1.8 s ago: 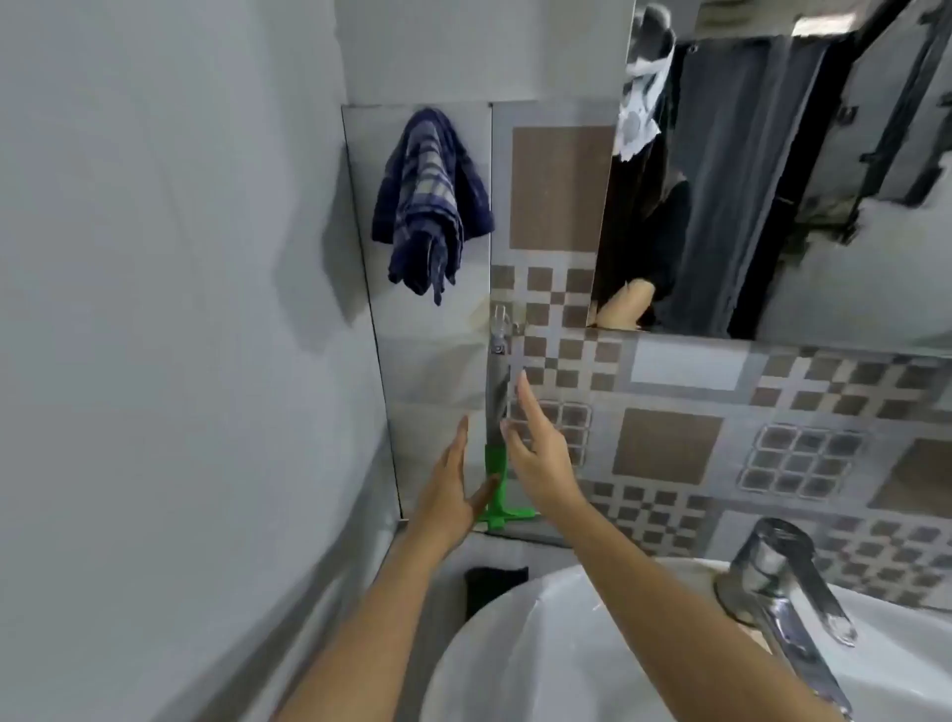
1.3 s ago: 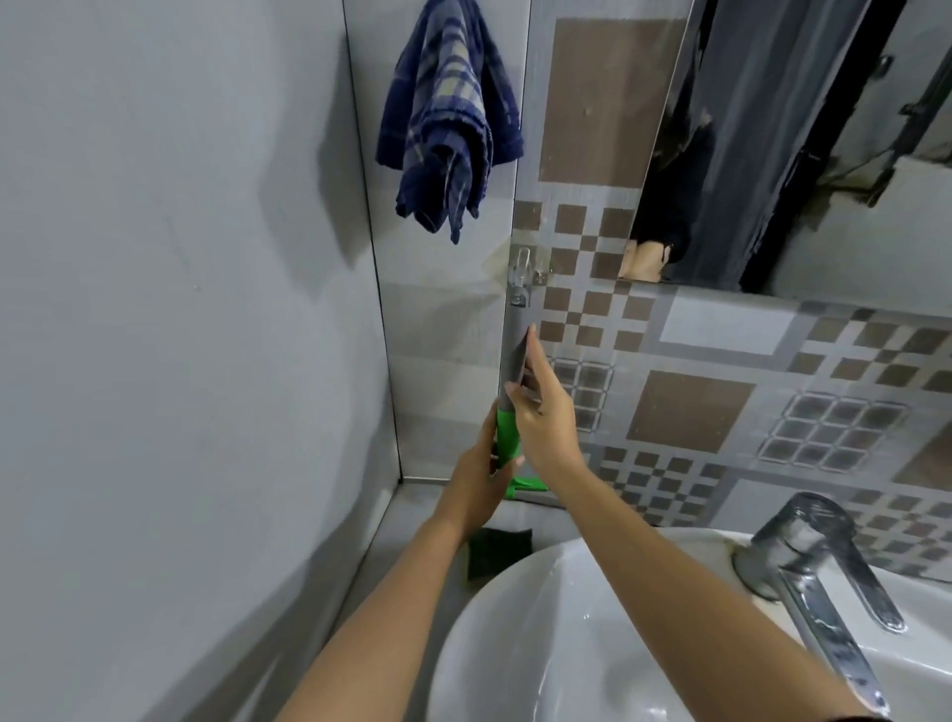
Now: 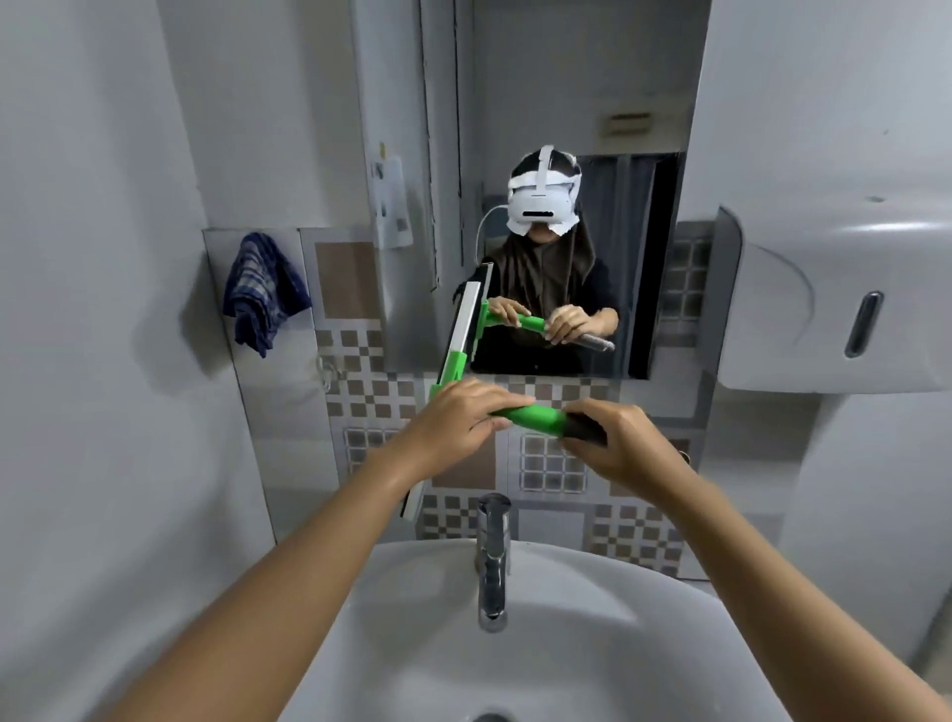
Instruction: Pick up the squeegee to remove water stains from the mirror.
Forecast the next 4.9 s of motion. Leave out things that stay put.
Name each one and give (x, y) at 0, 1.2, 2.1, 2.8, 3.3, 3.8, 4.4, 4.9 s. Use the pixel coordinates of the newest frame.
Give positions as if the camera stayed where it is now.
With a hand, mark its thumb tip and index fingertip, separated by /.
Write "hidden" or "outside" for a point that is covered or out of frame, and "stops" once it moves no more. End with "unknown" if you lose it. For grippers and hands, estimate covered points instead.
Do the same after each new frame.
green and gray squeegee: (521, 415) outside outside outside outside (584, 38) (431, 59) (439, 79)
left hand: (506, 417)/(531, 387) (408, 198)/(358, 171) (417, 208)/(374, 171) (437, 203)/(386, 148) (440, 204)/(394, 153) (438, 204)/(390, 144) (434, 214)/(389, 156) (444, 243)/(395, 185)
right hand: (560, 442)/(556, 418) outside outside outside (661, 53)/(668, 13) (573, 89)/(600, 62) (433, 111)/(467, 78) (466, 133)/(483, 87)

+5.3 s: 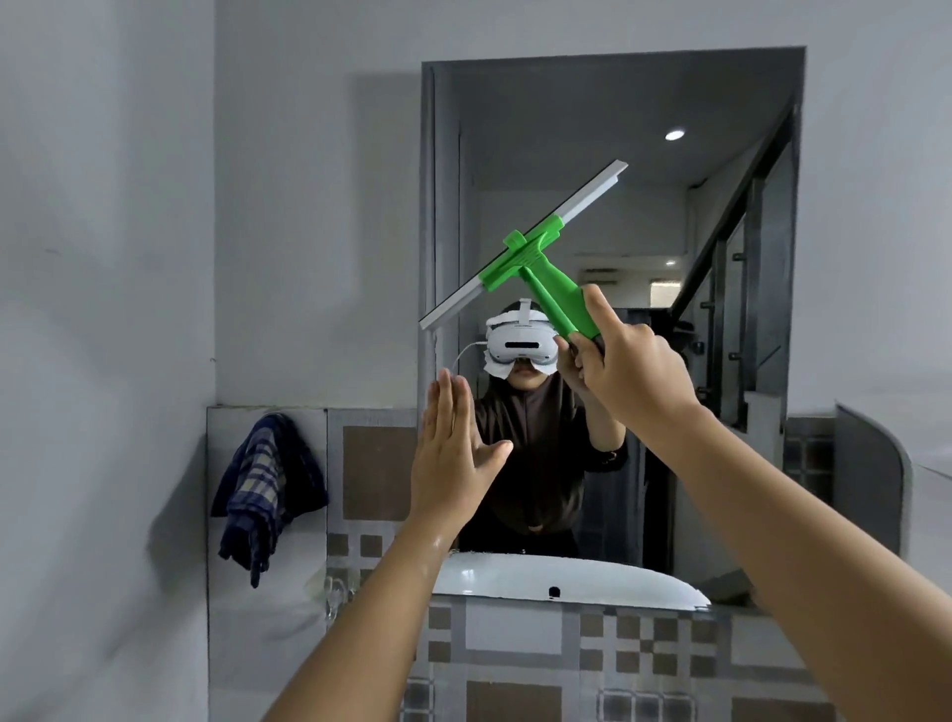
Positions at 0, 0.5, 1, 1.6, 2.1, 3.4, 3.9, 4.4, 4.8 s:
green and gray squeegee: (547, 283) (612, 307) (687, 342) (672, 392) (606, 407) (598, 429) (656, 451) (687, 503) (665, 553)
left hand: (509, 442)/(457, 375) (510, 438)/(454, 382) (509, 439)/(455, 384) (508, 445)/(459, 387) (499, 493)/(464, 424) (506, 540)/(451, 489) (487, 346)/(458, 292) (488, 357)/(465, 298) (485, 377)/(466, 317)
right hand: (582, 331)/(590, 280) (651, 348)/(655, 296) (720, 398)/(730, 345) (664, 451)/(703, 411) (577, 443)/(622, 423) (655, 492)/(652, 440) (708, 518)/(710, 461) (705, 581)/(729, 525) (640, 602)/(655, 590)

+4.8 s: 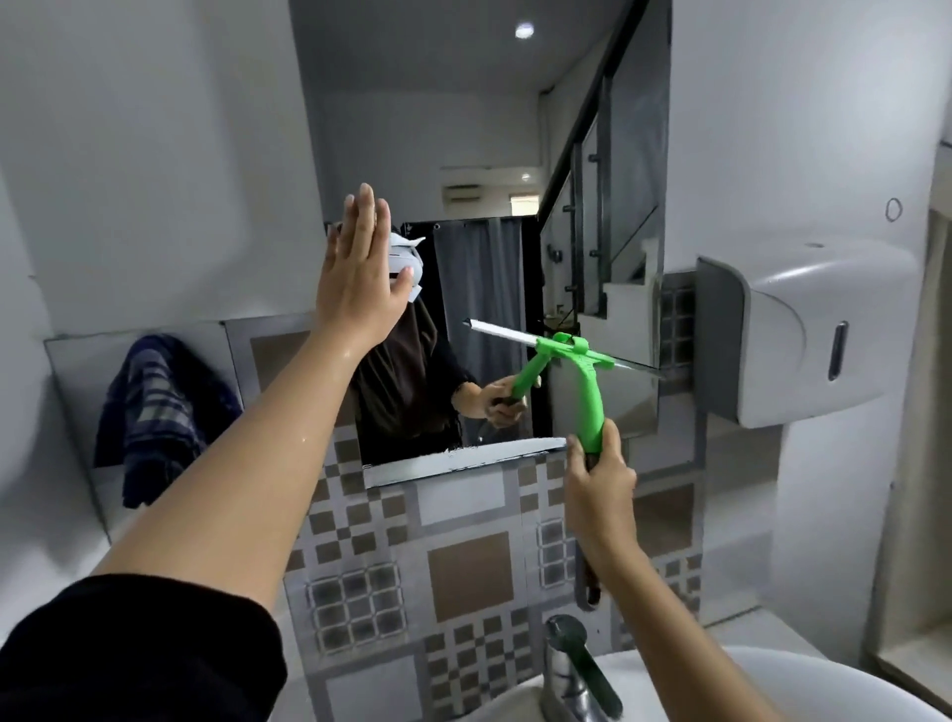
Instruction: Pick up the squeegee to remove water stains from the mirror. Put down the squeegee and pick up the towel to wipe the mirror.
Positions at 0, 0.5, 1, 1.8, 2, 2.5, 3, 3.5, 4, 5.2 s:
green and gray squeegee: (589, 395) (478, 448) (493, 465) (599, 480) (611, 500) (608, 496) (521, 471) (340, 543) (269, 642) (285, 685)
left hand: (406, 265)/(376, 198) (402, 307)/(380, 242) (417, 333)/(384, 272) (462, 383)/(426, 319) (464, 395)/(430, 330) (540, 399)/(516, 339) (508, 481)/(514, 431) (325, 586)/(308, 532) (292, 663)/(247, 610) (308, 705)/(271, 652)
right hand: (574, 436)/(583, 426) (464, 505)/(496, 463) (541, 501)/(525, 443) (621, 535)/(632, 486) (630, 555)/(642, 512) (631, 570)/(640, 517) (568, 500)/(537, 436) (399, 508)/(426, 466) (256, 604)/(287, 508) (281, 671)/(296, 595)

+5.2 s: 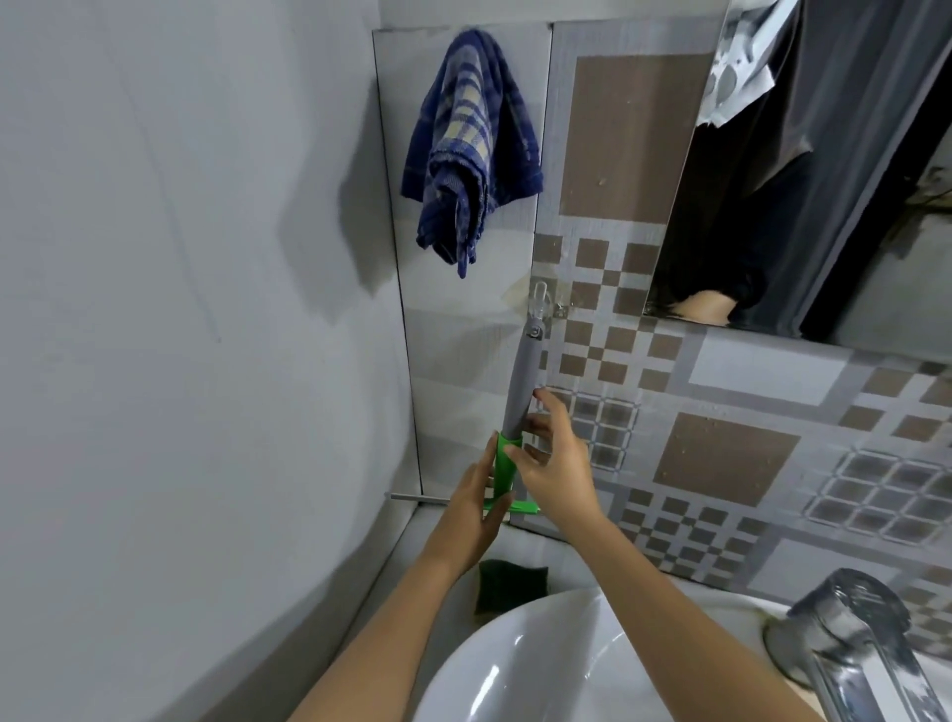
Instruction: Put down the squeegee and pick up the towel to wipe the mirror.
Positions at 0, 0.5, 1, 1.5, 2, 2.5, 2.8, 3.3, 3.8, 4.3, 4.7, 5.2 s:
blue plaid towel: (470, 149) (470, 149) (472, 163) (641, 66) outside outside outside hidden hidden hidden outside outside
left hand: (520, 484)/(500, 427) (401, 181)/(393, 133) (455, 93)/(462, 21) outside outside outside unknown
right hand: (507, 447)/(532, 390) (503, 215)/(522, 173) (508, 115)/(491, 92) outside outside outside unknown

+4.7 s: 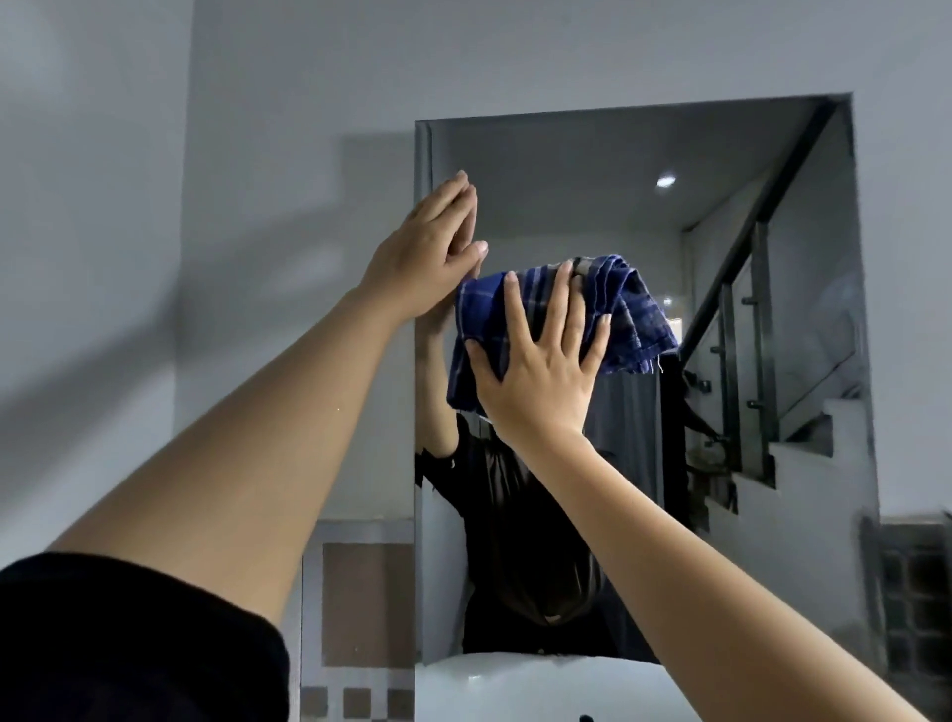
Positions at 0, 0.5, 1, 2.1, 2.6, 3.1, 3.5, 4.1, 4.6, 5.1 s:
blue plaid towel: (558, 325) (744, 390) (509, 511) (516, 710) (450, 707) outside outside (217, 627) (212, 640) (217, 645)
left hand: (484, 238)/(471, 178) (521, 289)/(493, 232) (514, 375)/(502, 304) (432, 668)/(432, 628) (375, 648)/(382, 631) (273, 714)/(299, 689) outside (179, 539)/(193, 528) (187, 567)/(208, 558) (203, 617)/(218, 574)
right hand: (472, 339)/(512, 272) (669, 411)/(700, 346) (432, 573)/(442, 501) (426, 690)/(499, 645) outside/(441, 652) outside/(300, 685) outside (247, 521)/(254, 524) (256, 575)/(251, 573) (239, 599)/(243, 578)

